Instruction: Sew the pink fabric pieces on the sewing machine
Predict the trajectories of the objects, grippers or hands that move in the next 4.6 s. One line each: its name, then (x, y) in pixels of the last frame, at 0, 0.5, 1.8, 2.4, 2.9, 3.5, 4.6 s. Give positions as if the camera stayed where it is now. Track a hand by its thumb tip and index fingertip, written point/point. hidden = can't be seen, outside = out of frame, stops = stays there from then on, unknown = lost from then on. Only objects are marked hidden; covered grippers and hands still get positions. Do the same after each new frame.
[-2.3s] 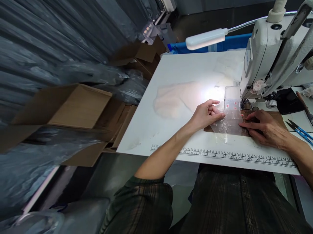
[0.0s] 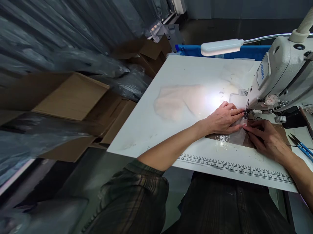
sheer pink fabric piece: (235, 133) (237, 133) (238, 120) (239, 118) (238, 118) (238, 119) (237, 115)
left hand: (241, 125)/(244, 115) (241, 129)/(240, 128) (243, 120)/(242, 114) (241, 127)/(240, 129) (242, 126)/(240, 126) (241, 127)/(242, 125) (240, 131)/(241, 126)
right hand: (249, 133)/(242, 127) (250, 133)/(241, 127) (251, 130)/(244, 121) (257, 124)/(252, 124) (257, 121)/(256, 125) (254, 127)/(245, 120) (250, 127)/(244, 120)

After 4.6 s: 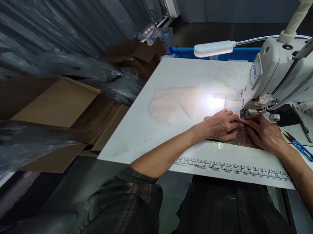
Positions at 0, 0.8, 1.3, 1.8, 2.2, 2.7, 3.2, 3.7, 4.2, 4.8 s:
sheer pink fabric piece: (233, 116) (232, 108) (231, 106) (231, 104) (231, 103) (231, 102) (227, 90) hidden hidden hidden
left hand: (236, 131)/(238, 126) (237, 129)/(237, 119) (237, 129)/(237, 117) (235, 121)/(239, 112) (232, 116)/(243, 97) (232, 117)/(244, 103) (234, 78)/(231, 86) (220, 87)/(224, 87) (212, 88)/(211, 93) (201, 82)/(200, 80)
right hand: (246, 127)/(241, 120) (249, 126)/(242, 121) (257, 111)/(254, 121) unknown

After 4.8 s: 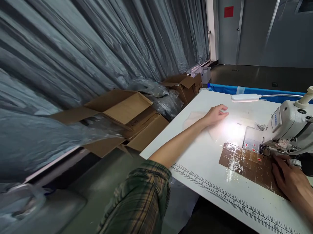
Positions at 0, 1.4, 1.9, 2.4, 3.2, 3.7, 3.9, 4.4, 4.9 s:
sheer pink fabric piece: (219, 128) (240, 163) (261, 208) (256, 167) (260, 170) (247, 164) stops
left hand: (227, 114)/(227, 112) (250, 157)/(248, 154) (261, 192)/(254, 183) (253, 146)/(244, 147) (253, 181)/(256, 171) (248, 166)/(246, 153) (249, 163)/(247, 149) (245, 158)/(242, 144) (246, 167)/(244, 148)
right hand: (274, 163)/(269, 154) (273, 164)/(266, 160) unknown

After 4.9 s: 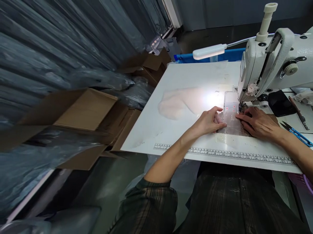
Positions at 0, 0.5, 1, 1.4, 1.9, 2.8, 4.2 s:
left hand: (226, 126)/(223, 112) (224, 122)/(222, 110) (230, 140)/(228, 142) (232, 143)/(230, 141) (226, 130)/(224, 135) (230, 140)/(229, 144) (234, 124)/(235, 117)
right hand: (241, 121)/(235, 116) (246, 124)/(236, 120) (243, 125)/(236, 121) (245, 125)/(235, 120) (244, 126)/(235, 122) (245, 125)/(235, 122) (245, 131)/(235, 129)

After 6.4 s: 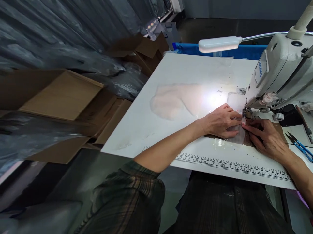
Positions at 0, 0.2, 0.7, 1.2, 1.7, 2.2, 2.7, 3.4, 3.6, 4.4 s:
sheer pink fabric piece: (235, 132) (235, 131) (235, 127) (236, 119) (237, 119) (236, 120) (237, 121) (236, 121) (236, 121) (234, 114)
left hand: (238, 130)/(239, 125) (239, 129)/(240, 123) (239, 122)/(240, 116) (239, 119)/(240, 112) (238, 131)/(238, 130) (239, 127)/(236, 129) (240, 128)/(238, 129) (240, 129)/(239, 132) (238, 131)/(239, 133) (237, 130)/(239, 125)
right hand: (250, 133)/(240, 126) (249, 133)/(240, 125) (249, 132)/(241, 123) (254, 127)/(247, 117) (255, 121)/(251, 123) (257, 120)/(254, 124) (256, 121)/(251, 122) (252, 127)/(243, 123) (250, 128)/(242, 124) (249, 128)/(242, 122)

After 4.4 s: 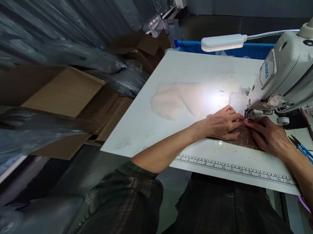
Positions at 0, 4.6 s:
sheer pink fabric piece: (236, 115) (202, 101)
left hand: (239, 132)/(241, 126) (216, 74)/(213, 68)

